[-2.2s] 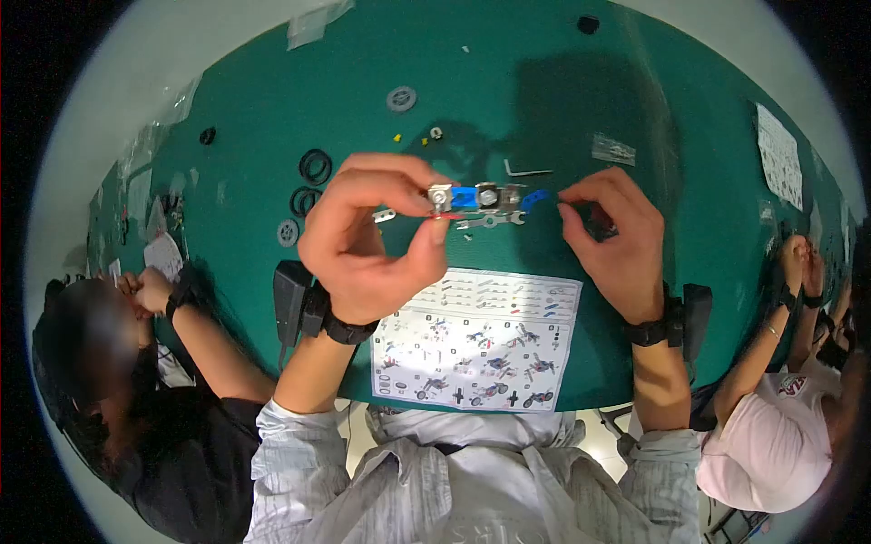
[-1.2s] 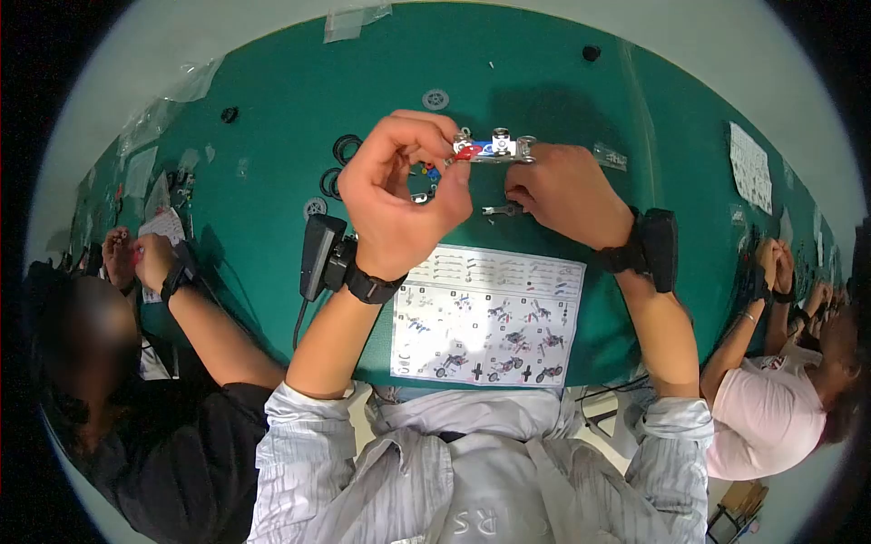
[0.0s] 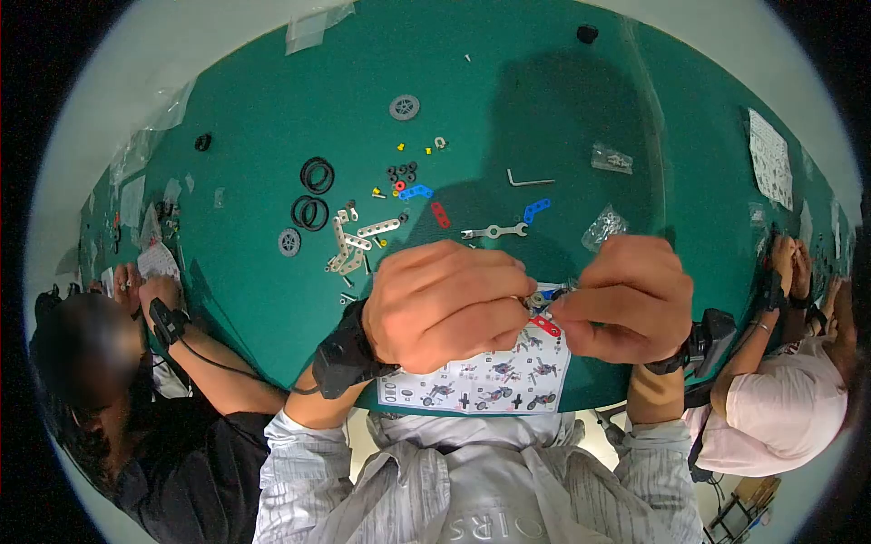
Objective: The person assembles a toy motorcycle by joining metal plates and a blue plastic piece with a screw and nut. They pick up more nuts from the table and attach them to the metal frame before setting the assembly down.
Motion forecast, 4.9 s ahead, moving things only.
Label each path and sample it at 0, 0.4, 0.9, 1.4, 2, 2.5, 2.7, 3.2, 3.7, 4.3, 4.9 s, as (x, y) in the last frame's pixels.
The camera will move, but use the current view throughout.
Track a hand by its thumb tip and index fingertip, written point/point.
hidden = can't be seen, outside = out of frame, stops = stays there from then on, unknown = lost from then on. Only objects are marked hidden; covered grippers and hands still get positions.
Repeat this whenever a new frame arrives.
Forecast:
metal toy motorcycle frame with blue and red pieces: (546, 303) (539, 301) (537, 297) (536, 299) (539, 296) (537, 290) (511, 280) (510, 287) (522, 258) stops
left hand: (520, 318)/(517, 310) (522, 318)/(518, 307) (518, 320)/(520, 308) (517, 331)/(521, 311) (517, 322)/(518, 307) (523, 313)/(507, 276) (523, 310)/(497, 250) (521, 301)/(520, 272) (514, 285)/(536, 242) (516, 286)/(533, 234) (519, 289)/(538, 248)
right hand: (557, 320)/(566, 306) (549, 311)/(558, 299) (548, 308)/(555, 296) (543, 314)/(553, 303) (549, 313)/(556, 298) (543, 304)/(555, 290) (539, 300)/(550, 286) (537, 299)/(551, 288) (539, 284)/(551, 279) stops

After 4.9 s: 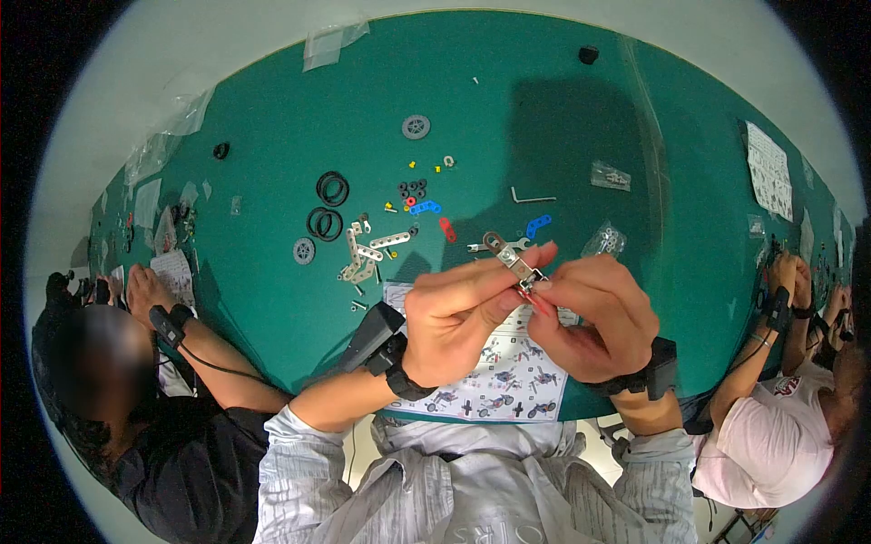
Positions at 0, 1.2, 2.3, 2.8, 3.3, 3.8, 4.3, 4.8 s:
metal toy motorcycle frame with blue and red pieces: (517, 265) (513, 263) (515, 245) (497, 227) (504, 235) (503, 231) (510, 235) (517, 233)
left hand: (519, 296)/(536, 258) (502, 288)/(529, 255) (502, 271)/(519, 241) (474, 220)/(501, 203) (483, 226)/(506, 219) (487, 223)/(504, 216) (491, 227)/(503, 229) (498, 240)/(505, 226)
right hand: (535, 296)/(547, 285) (526, 297)/(532, 287) (521, 279)/(529, 271) (544, 237)/(550, 221) (514, 248)/(522, 221) (508, 242)/(513, 221) (507, 240)/(519, 227) (518, 245)/(525, 229)

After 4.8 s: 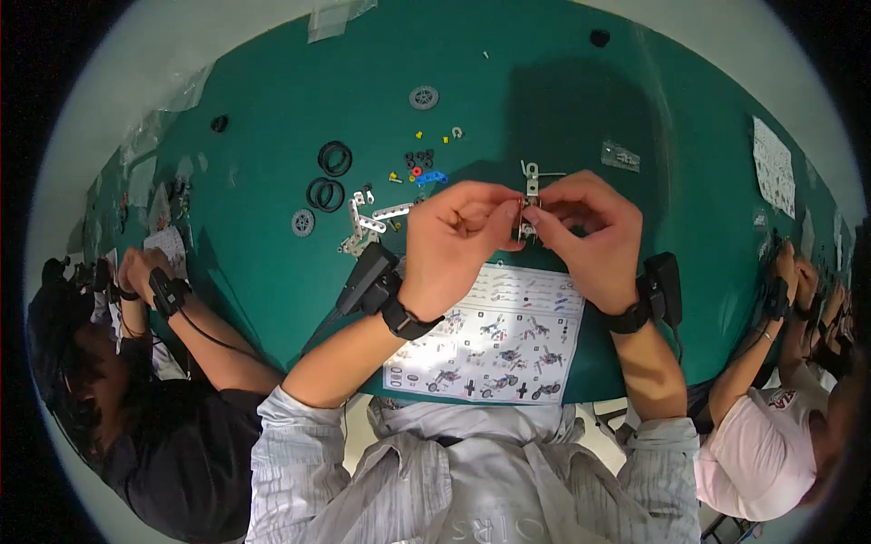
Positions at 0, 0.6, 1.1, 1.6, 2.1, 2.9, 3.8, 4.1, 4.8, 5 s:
metal toy motorcycle frame with blue and red pieces: (529, 204) (530, 207) (527, 206) (529, 206) (529, 206) (531, 206) (531, 217) (532, 218) (537, 222) (541, 226)
left hand: (510, 210)/(517, 197) (513, 220)/(512, 203) (516, 228)/(512, 209) (514, 228)/(511, 210) (514, 227)/(510, 209) (516, 230)/(512, 210) (518, 246)/(510, 224) stops
right hand: (530, 216)/(537, 200) (532, 220)/(538, 204) (535, 220)/(539, 205) (534, 220)/(541, 207) (536, 218)/(542, 205) (534, 219)/(544, 204) (542, 235)/(549, 216) (541, 234)/(549, 215) (541, 239)/(552, 218) (542, 244)/(554, 224)

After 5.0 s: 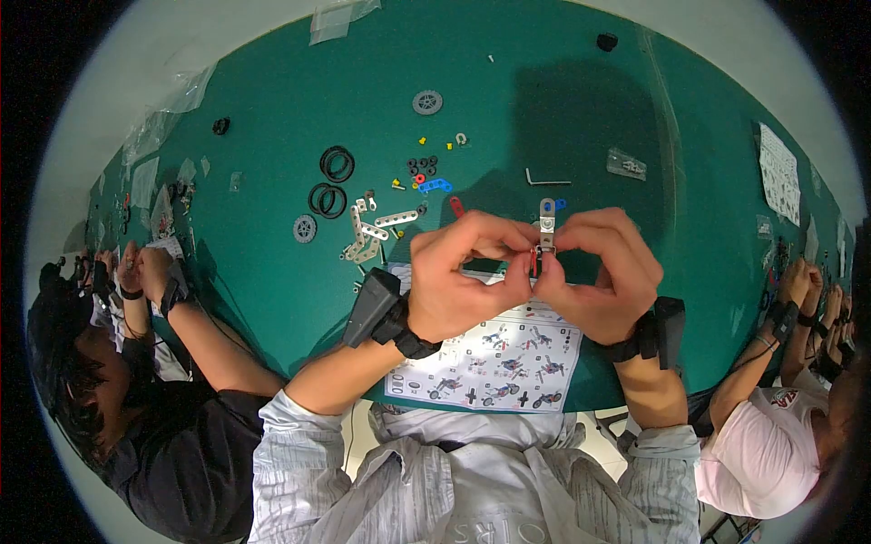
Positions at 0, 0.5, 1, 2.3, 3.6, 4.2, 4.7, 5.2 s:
metal toy motorcycle frame with blue and red pieces: (546, 238) (545, 238) (545, 236) (540, 240) (545, 238) (543, 239) (539, 242) (532, 258)
left hand: (525, 260)/(515, 241) (524, 263)/(515, 244) (527, 262)/(515, 244) (515, 263)/(514, 243) (517, 263)/(518, 243) (518, 264)/(519, 244) (500, 269)/(517, 256) (498, 277)/(519, 256)

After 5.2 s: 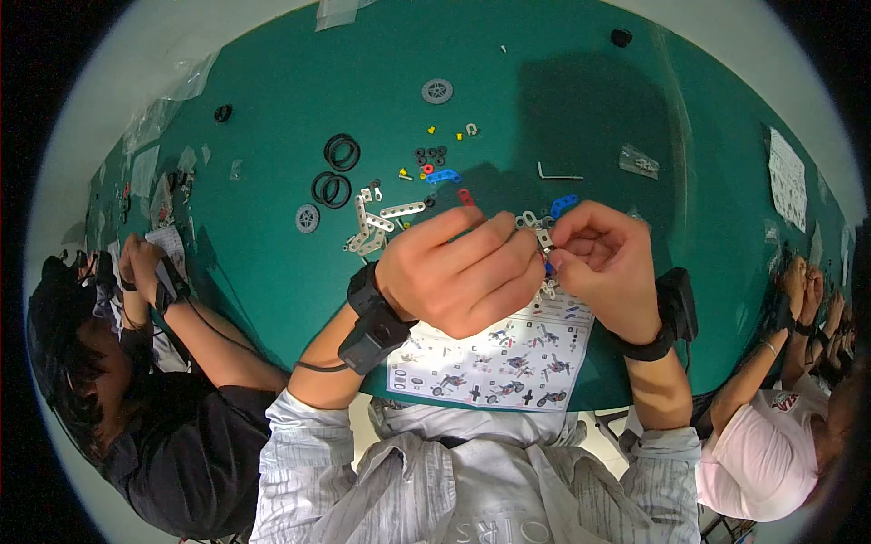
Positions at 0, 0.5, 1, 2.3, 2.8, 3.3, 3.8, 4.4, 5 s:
metal toy motorcycle frame with blue and red pieces: (544, 256) (553, 279) (547, 283) (548, 247) (546, 248) (543, 243) (542, 249) stops
left hand: (509, 275)/(532, 254) (524, 269)/(528, 256) (526, 263)/(521, 245) (526, 266)/(521, 244) stops
right hand: (547, 260)/(556, 236) (549, 261)/(552, 237) (554, 270)/(553, 253) (555, 270)/(567, 253) (548, 276)/(562, 260) (545, 264)/(555, 245) (546, 267)/(555, 251) stops

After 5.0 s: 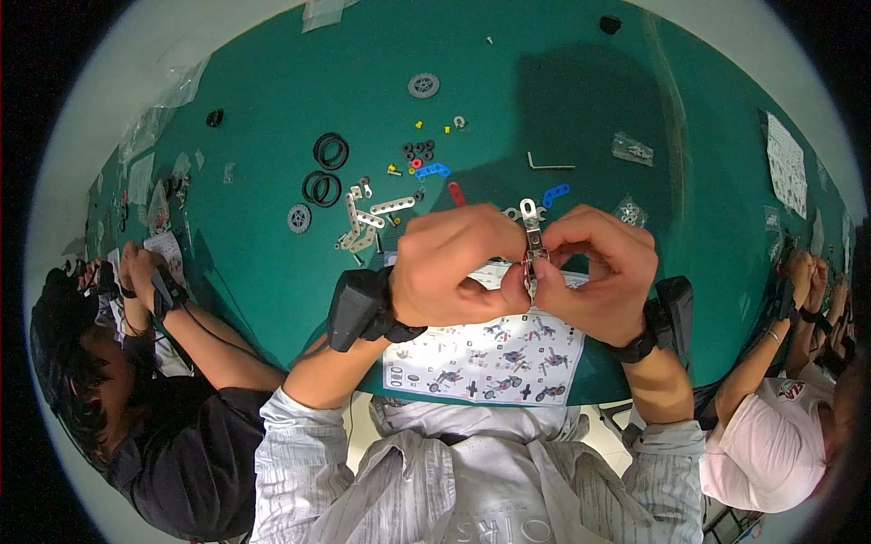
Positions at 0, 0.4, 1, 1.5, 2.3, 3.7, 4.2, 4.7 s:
metal toy motorcycle frame with blue and red pieces: (533, 243) (536, 244) (553, 231) (553, 231) (549, 233) (533, 236) (504, 212) (514, 221)
left hand: (519, 263)/(516, 250) (521, 264)/(521, 251) (525, 252)/(526, 237) (525, 248)/(526, 232) (522, 256)/(519, 240) (515, 246)/(506, 225) (482, 210)/(474, 194) (489, 221)/(481, 198)
right hand: (534, 261)/(545, 247) (535, 261)/(545, 247) (543, 248)/(560, 234) (543, 248)/(560, 234) (544, 251)/(559, 237) (545, 248)/(542, 218) (568, 222)/(565, 216) (515, 263)/(525, 254)

